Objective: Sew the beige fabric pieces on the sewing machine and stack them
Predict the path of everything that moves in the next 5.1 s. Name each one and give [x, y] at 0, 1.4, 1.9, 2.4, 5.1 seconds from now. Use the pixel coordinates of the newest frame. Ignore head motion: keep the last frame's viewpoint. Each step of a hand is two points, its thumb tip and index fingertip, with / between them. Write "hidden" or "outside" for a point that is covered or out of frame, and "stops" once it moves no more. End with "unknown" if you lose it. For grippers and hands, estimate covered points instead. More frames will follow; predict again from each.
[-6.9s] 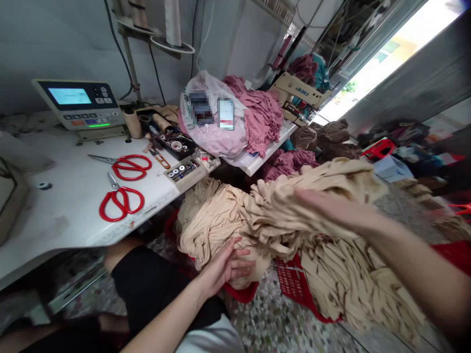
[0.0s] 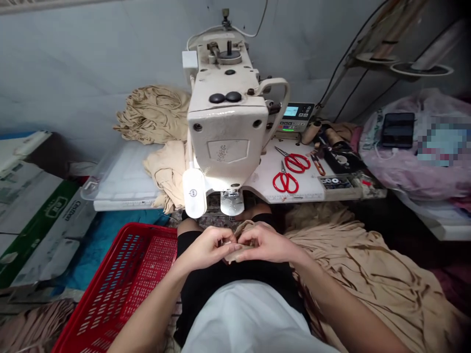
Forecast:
beige fabric piece: [239, 238] [236, 222] [237, 216] [226, 221] [233, 218]
right hand: [240, 257]/[240, 251] [249, 198]/[252, 207] [251, 195]/[254, 204] [252, 216]/[250, 222] [257, 206]/[259, 216]

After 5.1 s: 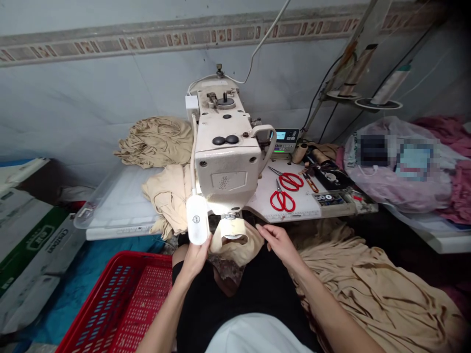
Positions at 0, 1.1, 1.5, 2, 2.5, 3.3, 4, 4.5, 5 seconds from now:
beige fabric piece: [234, 241] [233, 271] [239, 276] [248, 277] [235, 269] [230, 252] [240, 239] [233, 237] [221, 246]
left hand: [213, 235]/[213, 246] [222, 273]/[217, 277] [234, 267]/[232, 268] [252, 285]/[253, 285] [237, 271]/[233, 278] [216, 243]/[222, 246] unknown
right hand: [258, 227]/[260, 237] [249, 229]/[252, 232] [241, 265]/[242, 266] [252, 280]/[253, 291] [244, 281]/[239, 269] [242, 239]/[245, 249] [253, 215]/[255, 222] [255, 228]/[255, 233] [229, 257]/[227, 255]

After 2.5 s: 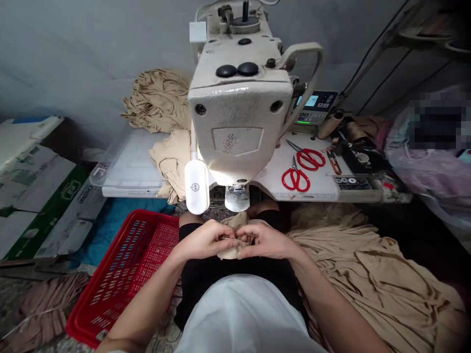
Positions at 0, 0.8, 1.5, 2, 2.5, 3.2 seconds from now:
beige fabric piece: [234, 240] [231, 224] [243, 213] [236, 210] [222, 217] [237, 247]
left hand: [236, 242]/[231, 248] [218, 214]/[223, 217] unknown
right hand: [242, 253]/[238, 241] [244, 214]/[247, 224] [260, 191]/[261, 199] [261, 204]/[259, 209] [229, 229]/[228, 227] [240, 242]/[243, 248]

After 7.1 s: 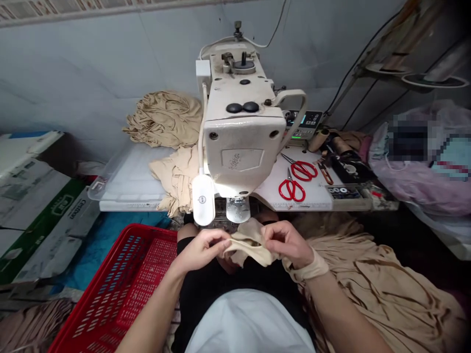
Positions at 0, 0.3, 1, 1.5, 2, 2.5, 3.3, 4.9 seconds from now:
beige fabric piece: [310, 267] [307, 259] [305, 267] [295, 268] [295, 251] [290, 256] [306, 274] [296, 253]
beige fabric piece: [249, 245] [250, 251] [241, 250] [236, 244] [241, 230] [235, 229] [240, 256] [240, 234]
left hand: [231, 244]/[234, 249] [239, 247]/[239, 257] [236, 240]/[234, 240] [224, 224]/[228, 228] [231, 199]/[220, 209] [219, 209]/[219, 210] [233, 247]/[231, 249] [228, 205]/[223, 210]
right hand: [264, 237]/[271, 244] [256, 246]/[256, 238] [249, 240]/[248, 245] [246, 223]/[248, 232] [254, 203]/[256, 209] [256, 213]/[254, 214] [239, 255]/[245, 267] [253, 208]/[254, 214]

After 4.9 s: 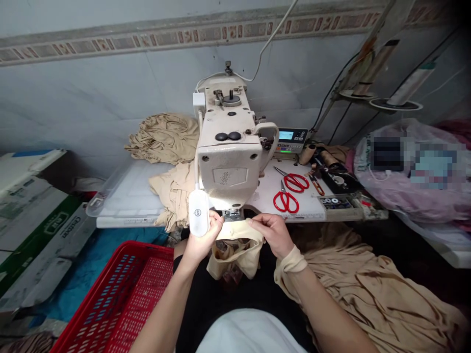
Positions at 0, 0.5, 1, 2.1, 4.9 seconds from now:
beige fabric piece: [290, 265] [295, 260] [280, 291] [315, 282] [290, 282]
beige fabric piece: [235, 247] [238, 235] [225, 248] [236, 256] [214, 234]
right hand: [247, 221]/[249, 226] [256, 218]/[256, 222] [217, 282]/[211, 282] [268, 236]/[274, 248] [235, 250]/[237, 259]

